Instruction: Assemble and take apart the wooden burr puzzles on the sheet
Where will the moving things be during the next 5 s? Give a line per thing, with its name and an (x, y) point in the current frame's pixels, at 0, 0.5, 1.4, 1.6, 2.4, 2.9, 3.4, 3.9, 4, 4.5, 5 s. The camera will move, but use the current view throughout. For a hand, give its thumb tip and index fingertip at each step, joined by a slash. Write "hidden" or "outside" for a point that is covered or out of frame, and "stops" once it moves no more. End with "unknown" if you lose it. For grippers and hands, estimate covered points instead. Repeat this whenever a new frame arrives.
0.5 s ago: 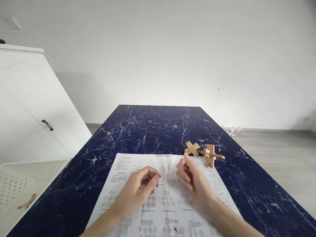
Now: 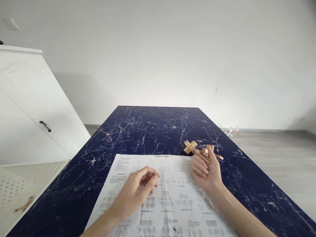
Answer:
wooden slat with closed slot: (214, 155) (208, 148) (170, 185) (166, 176) (163, 178) (166, 179) (162, 180) (162, 183) (161, 185) (161, 185) (167, 166)
wooden slat with side notch: (209, 149) (209, 151) (161, 190) (160, 183) (162, 181) (163, 184) (160, 179) (160, 182) (160, 184) (158, 184) (145, 179)
wooden slat with side notch: (204, 151) (206, 147) (162, 177) (158, 173) (161, 181) (162, 186) (160, 176) (161, 180) (161, 182) (159, 183) (166, 166)
left hand: (161, 175)/(161, 183) (161, 175)/(160, 184) (167, 212)/(167, 171) (167, 202)/(159, 160) (164, 196)/(163, 162) (164, 196)/(165, 163) (168, 196)/(160, 158) (168, 202)/(161, 162) (168, 203)/(160, 161) (168, 203)/(162, 184) (142, 166)/(144, 157)
right hand: (208, 144)/(200, 154) (197, 146)/(192, 156) (164, 199)/(176, 206) (166, 182)/(168, 187) (168, 174)/(177, 190) (169, 177)/(170, 188) (168, 179)/(164, 184) (168, 181)/(163, 185) (168, 183)/(162, 186) (168, 184)/(161, 186) (173, 168)/(172, 172)

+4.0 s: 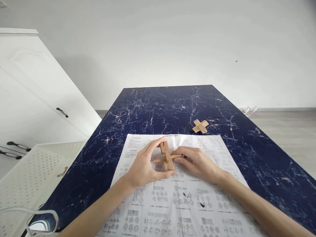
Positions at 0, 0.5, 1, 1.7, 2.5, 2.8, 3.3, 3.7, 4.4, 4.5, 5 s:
wooden slat with closed slot: (169, 158) (169, 158) (174, 142) (166, 155) (173, 158) (190, 147) (172, 154) (161, 151) (147, 141) (147, 141) (144, 144)
wooden slat with side notch: (167, 157) (165, 157) (152, 152) (135, 146) (135, 146) (135, 146) (135, 146) (135, 146) (121, 151) (120, 151) (127, 145)
wooden slat with side notch: (168, 156) (167, 156) (174, 142) (166, 156) (165, 149) (165, 147) (156, 143) (152, 143) (143, 145) (141, 145) (135, 146)
left hand: (175, 173)/(167, 138) (175, 173)/(170, 158) (149, 143)/(151, 136) (175, 171)/(166, 137) (167, 159)/(169, 159) (161, 152)/(160, 156) (150, 144)/(151, 142) (167, 157)/(169, 142) (147, 145)/(148, 140) (148, 148)/(150, 140) (154, 181)/(157, 172)
right hand: (175, 157)/(170, 160) (175, 158)/(169, 160) (180, 144)/(179, 148) (175, 156)/(170, 158) (180, 153)/(178, 162) (192, 142)/(193, 155) (174, 148)/(174, 151) (175, 151)/(172, 149) (183, 143)/(180, 143) (195, 134)/(191, 130) (200, 126)/(202, 129)

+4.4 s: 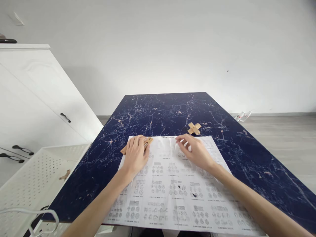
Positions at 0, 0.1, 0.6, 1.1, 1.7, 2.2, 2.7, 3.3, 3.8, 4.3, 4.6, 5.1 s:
wooden slat with side notch: (143, 145) (142, 145) (136, 146) stops
small chunky wooden cross puzzle: (194, 128) (194, 128) (193, 128) (173, 164) (166, 177) (168, 176) (165, 177) (165, 177) (165, 183) (167, 189) (166, 188) (161, 188)
left hand: (148, 145)/(149, 141) (149, 147)/(150, 140) (153, 175)/(156, 167) (166, 180)/(158, 157) (176, 191)/(168, 165) (172, 188)/(166, 163) (169, 187)/(163, 164) (172, 188)/(164, 164) (171, 199)/(166, 169) (176, 212)/(169, 173) (176, 211)/(167, 175) (170, 210)/(161, 173)
right hand: (179, 142)/(176, 142) (189, 134)/(185, 131) (194, 128)/(196, 131) (180, 166)/(176, 163) (173, 181)/(169, 176) (176, 179)/(171, 172) (173, 180)/(168, 175) (171, 181)/(171, 183) (174, 189)/(168, 183) (172, 193)/(167, 200) (172, 194)/(169, 201) (165, 195)/(162, 205)

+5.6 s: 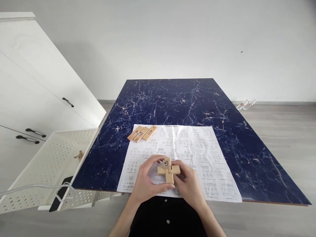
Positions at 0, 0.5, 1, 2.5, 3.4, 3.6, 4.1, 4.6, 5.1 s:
small chunky wooden cross puzzle: (168, 170) (166, 164) (168, 166) (170, 158) (166, 161) (160, 152) (141, 145) stops
left hand: (176, 187)/(167, 159) (171, 174)/(165, 154) (173, 178)/(167, 156) (166, 163)/(159, 145) (167, 166)/(171, 155) (159, 160)/(164, 149) (151, 160)/(157, 153) (158, 167)/(162, 172) (158, 166)/(162, 170)
right hand: (171, 174)/(165, 168) (173, 171)/(171, 161) (176, 170)/(170, 166) (181, 167)/(182, 171) (182, 171)/(177, 169) (185, 170)/(181, 170) stops

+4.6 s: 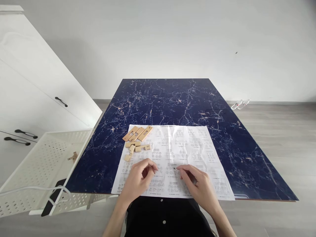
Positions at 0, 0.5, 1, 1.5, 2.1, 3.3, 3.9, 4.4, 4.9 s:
wooden slat with closed slot: (145, 133) (145, 133) (145, 133) (145, 133) (145, 133) (150, 132) (154, 131) (156, 130) (158, 126)
wooden slat with side notch: (137, 134) (137, 134) (137, 134) (137, 134) (137, 134) (145, 130) (150, 129) hidden hidden
left hand: (153, 169)/(157, 173) (154, 168)/(157, 172) (154, 167)/(158, 171) (154, 167)/(158, 171) (154, 166)/(158, 171) (149, 137)/(146, 125) (153, 134)/(152, 124) (155, 131)/(156, 129) (156, 128)/(155, 127)

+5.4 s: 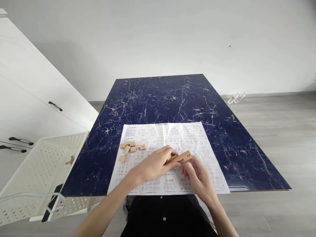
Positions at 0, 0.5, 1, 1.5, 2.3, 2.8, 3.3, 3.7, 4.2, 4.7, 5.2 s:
wooden slat with closed slot: (181, 158) (182, 163) (181, 163) (181, 163) (186, 163) (187, 156) (180, 154) (179, 159) (177, 156) (177, 155) (181, 154)
wooden slat with side notch: hidden (162, 147) (159, 151) (155, 152) stops
wooden slat with side notch: hidden (170, 155) (170, 155) (170, 155) (168, 164) (173, 161) (172, 161) (172, 163) (170, 161) (170, 160) (174, 160)
left hand: (183, 164)/(179, 162) (171, 148)/(170, 139) (160, 158)/(161, 145) (153, 160)/(155, 147) (164, 168)/(162, 166) (165, 163)/(170, 169) (165, 163)/(168, 161) (162, 161)/(167, 160) (160, 159)/(164, 158) (159, 159)/(164, 158) (165, 162)/(169, 161)
right hand: (186, 162)/(182, 168) (186, 161)/(185, 168) (185, 162)/(184, 168) (185, 163)/(184, 169) (188, 161)/(188, 170) (190, 160)/(187, 161) (183, 164)/(179, 160) (182, 167)/(178, 161) (181, 167)/(176, 150) (180, 168)/(177, 149) (186, 165)/(182, 151)

